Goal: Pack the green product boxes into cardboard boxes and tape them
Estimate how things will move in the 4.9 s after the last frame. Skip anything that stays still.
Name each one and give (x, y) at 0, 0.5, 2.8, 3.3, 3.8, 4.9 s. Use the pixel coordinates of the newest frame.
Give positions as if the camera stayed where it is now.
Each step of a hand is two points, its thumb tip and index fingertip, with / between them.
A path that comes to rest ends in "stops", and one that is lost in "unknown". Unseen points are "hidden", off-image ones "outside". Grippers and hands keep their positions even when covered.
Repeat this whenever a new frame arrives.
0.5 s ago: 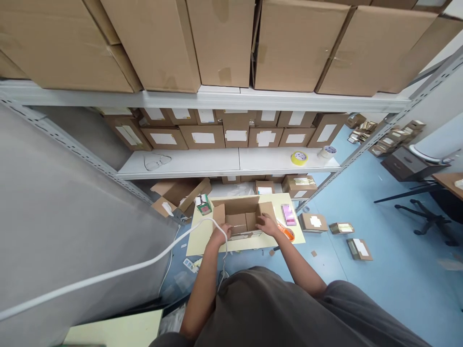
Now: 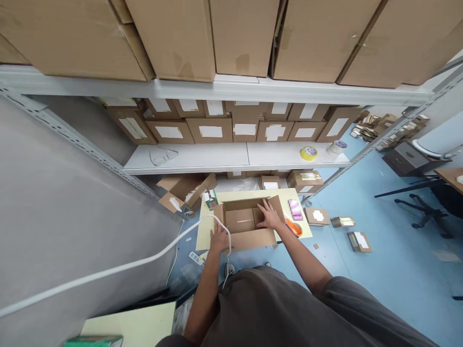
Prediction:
brown cardboard box with white labels: (245, 222) (245, 216) outside outside hidden (241, 269)
bunch of white paper filler strips: hidden hidden outside outside outside (236, 216)
left hand: (235, 245)/(229, 227) (232, 234)/(232, 236) outside outside unknown
right hand: (259, 226)/(257, 204) (257, 209)/(255, 199) outside outside outside (254, 260)/(244, 253)

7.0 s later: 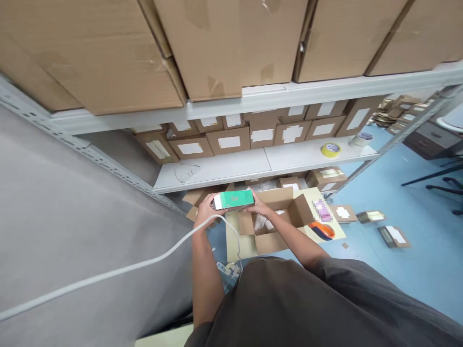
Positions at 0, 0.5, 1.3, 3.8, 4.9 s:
brown cardboard box with white labels: (273, 222) (273, 222) (279, 217) outside outside
green product box: (234, 200) (274, 213) (281, 220) (277, 213) (277, 213)
bunch of white paper filler strips: hidden hidden hidden outside (277, 212)
left hand: (227, 209)/(222, 194) (264, 220)/(259, 204) (268, 237)/(268, 238) outside outside
right hand: (245, 212)/(246, 189) (285, 219)/(288, 201) (289, 223)/(284, 205) unknown

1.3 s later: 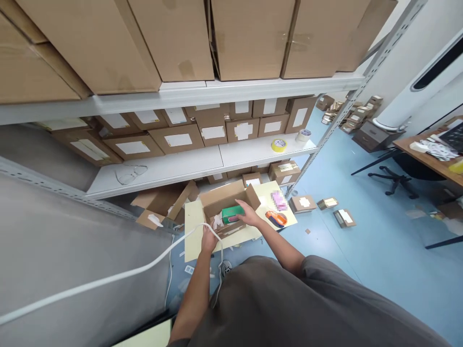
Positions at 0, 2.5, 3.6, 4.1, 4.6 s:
brown cardboard box with white labels: (229, 212) outside outside (227, 244) (226, 209)
bunch of white paper filler strips: hidden outside (231, 207) stops
left hand: (220, 232)/(221, 233) outside outside (226, 278)/(228, 280) (218, 229)/(218, 229)

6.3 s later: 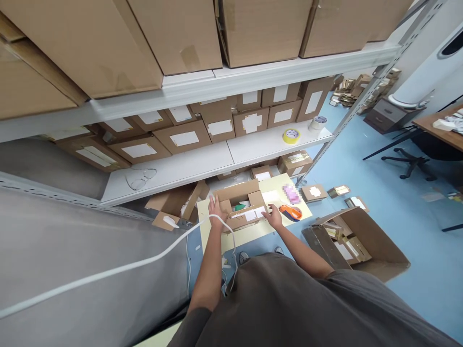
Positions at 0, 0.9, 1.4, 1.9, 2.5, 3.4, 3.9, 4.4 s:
orange and blue tape dispenser: (291, 213) (289, 210) (287, 212) (280, 208) (249, 203) (251, 209) stops
left hand: (224, 210)/(215, 195) (228, 205)/(218, 202) (229, 205)/(219, 202) (229, 206)/(220, 203) (228, 208)/(221, 204) (242, 202)/(245, 203) (250, 205)/(247, 208) (247, 202)/(246, 205)
right hand: (263, 212)/(267, 206) (286, 214)/(286, 205) (290, 219)/(289, 212) (283, 212)/(283, 207) (249, 208)/(249, 203) (250, 215)/(254, 211) (254, 219)/(257, 213) (255, 216)/(254, 209)

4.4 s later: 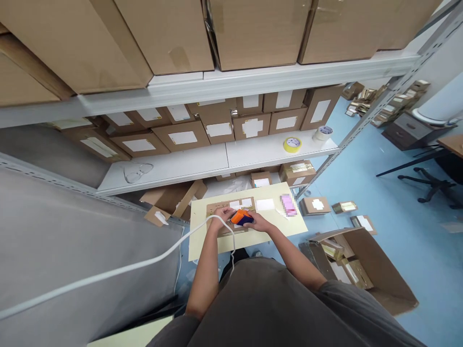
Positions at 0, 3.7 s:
orange and blue tape dispenser: (242, 218) (222, 205)
left hand: (235, 209)/(234, 212) (210, 203)/(211, 206)
right hand: (242, 226)/(242, 217) (218, 209)/(229, 201)

